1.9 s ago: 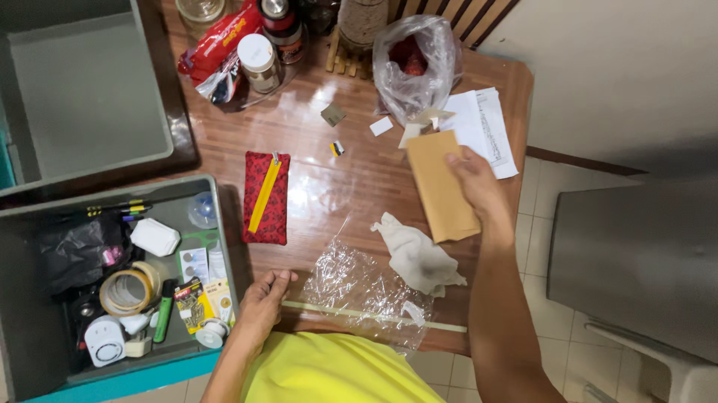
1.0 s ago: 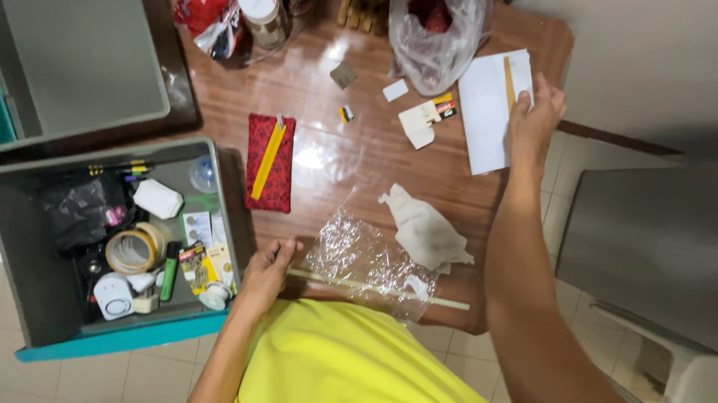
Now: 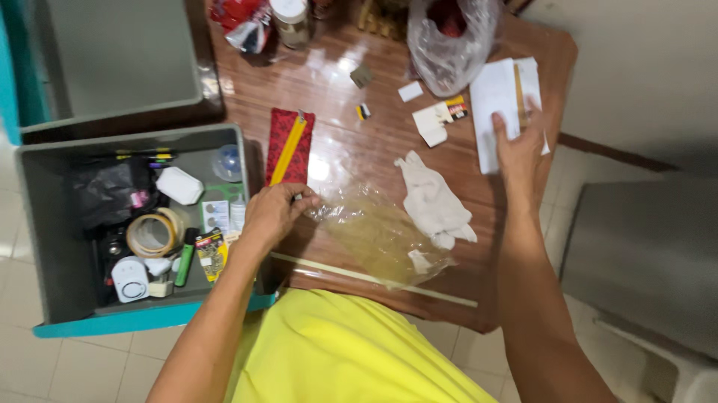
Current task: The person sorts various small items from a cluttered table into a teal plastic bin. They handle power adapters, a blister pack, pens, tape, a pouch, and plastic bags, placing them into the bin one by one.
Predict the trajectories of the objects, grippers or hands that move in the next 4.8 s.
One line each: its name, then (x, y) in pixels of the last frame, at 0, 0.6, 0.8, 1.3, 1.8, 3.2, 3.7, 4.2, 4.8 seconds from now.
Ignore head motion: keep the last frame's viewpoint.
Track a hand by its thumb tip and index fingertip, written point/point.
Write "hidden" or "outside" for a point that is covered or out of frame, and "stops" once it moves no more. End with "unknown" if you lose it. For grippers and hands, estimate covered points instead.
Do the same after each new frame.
clear plastic bag: (376, 235) (349, 225) (370, 212) (397, 224) (392, 216) (435, 194) (450, 203) (387, 175) (325, 178)
left hand: (317, 199)/(311, 199) (307, 193)/(306, 187) (308, 196)/(291, 161) (341, 249)/(348, 245) (375, 250)/(351, 231) (413, 236)/(367, 222) (375, 256)/(375, 237) (421, 247)/(424, 225) (312, 238)/(318, 234)
right hand: (494, 114)/(530, 97) (361, 210)/(380, 175) (393, 206)/(394, 202) (435, 232)/(426, 235) (421, 273)/(420, 260) (555, 210)/(527, 193) (529, 151)/(545, 135) (420, 229)/(411, 208) (467, 133)/(493, 94)

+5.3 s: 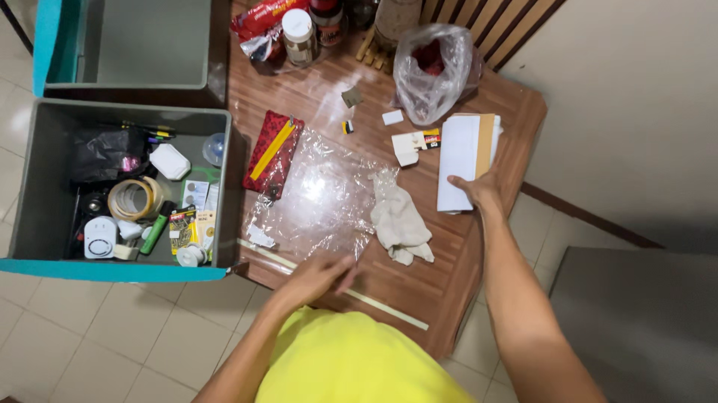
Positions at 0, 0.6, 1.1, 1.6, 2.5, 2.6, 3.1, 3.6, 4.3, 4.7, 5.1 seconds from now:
brown envelope: (485, 146) (458, 204) (405, 237) (391, 249) (413, 268) (409, 270) (436, 272) (428, 280) (399, 281) (397, 266) (371, 287)
stack of white papers: (464, 161) (434, 207) (390, 237) (375, 251) (394, 271) (391, 271) (417, 273) (413, 272) (386, 292) (382, 276) (373, 295)
clear plastic bag: (316, 196) (316, 196) (316, 196) (316, 196) (327, 180) (328, 184) (320, 204) (322, 209) (308, 205) (304, 203) (303, 190)
left hand: (350, 259)/(342, 286) (427, 202)/(432, 200) (372, 237)/(380, 226) (351, 253)/(353, 234) (291, 244)/(295, 232) (303, 252)/(307, 234) (338, 293)/(335, 252) (343, 282)/(339, 259) (341, 274)/(344, 259) (329, 277)/(339, 257) (323, 275)/(336, 253)
right hand: (451, 181)/(479, 163) (447, 226)/(466, 205) (430, 233)/(425, 208) (370, 275)/(377, 245) (392, 287)/(386, 266) (388, 290)/(384, 266) (413, 292)/(410, 268) (413, 285)/(400, 256) (386, 296)/(381, 288) (385, 285)/(374, 271) (370, 307)/(374, 287)

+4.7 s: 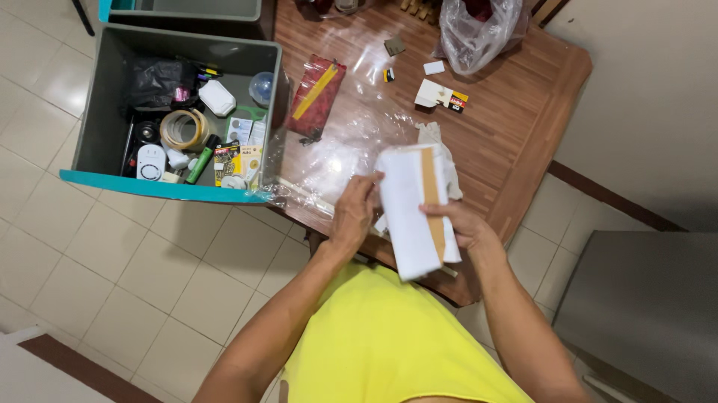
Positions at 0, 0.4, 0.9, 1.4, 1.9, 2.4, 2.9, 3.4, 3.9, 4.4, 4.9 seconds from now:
brown envelope: (432, 201) (404, 221) (420, 218) (405, 215) (406, 200) (436, 169) (429, 169) (427, 149) (421, 163) (412, 168) (393, 159)
stack of white papers: (416, 212) (405, 230) (412, 235) (409, 235) (395, 212) (418, 186) (413, 173) (412, 156) (416, 152) (401, 163) (384, 154)
clear plastic bag: (342, 146) (341, 132) (346, 126) (370, 130) (344, 137) (415, 111) (388, 112) (388, 110) (396, 128) (394, 145) (388, 146)
left hand: (372, 193)/(384, 174) (368, 189)/(383, 167) (347, 179)/(356, 166) (359, 185)/(364, 174) (385, 211)/(388, 199) (340, 175)/(312, 159) (351, 181)/(366, 172) (361, 188)/(362, 178) (381, 198)/(387, 194) (393, 188)/(397, 176) (407, 199)/(419, 178)
right hand: (423, 211)/(410, 205) (405, 234)/(407, 221) (418, 233)/(414, 218) (418, 227)/(397, 216) (403, 211)/(404, 204) (426, 187)/(420, 172) (416, 176)/(419, 160) (410, 164)/(418, 152) (415, 163)/(410, 162) (411, 186)/(415, 174) (397, 165)/(387, 167)

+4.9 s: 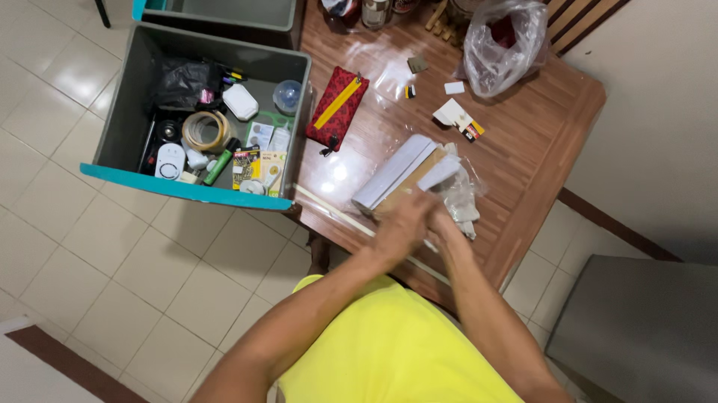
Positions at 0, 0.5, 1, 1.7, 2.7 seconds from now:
brown envelope: (413, 181) (403, 157) (363, 162) (372, 163) (391, 211)
stack of white papers: (404, 176) (401, 153) (362, 160) (372, 161) (388, 201)
clear plastic bag: (409, 168) (398, 157) (357, 158) (369, 163) (388, 201)
left hand: (426, 222)/(440, 203) (384, 196)/(392, 158) (297, 154)/(299, 143) (303, 178)/(309, 162) (344, 212)/(337, 204)
right hand: (414, 186)/(403, 187) (406, 181)/(406, 172) (484, 140)/(497, 119) (446, 157)/(441, 148) (436, 191)/(438, 199)

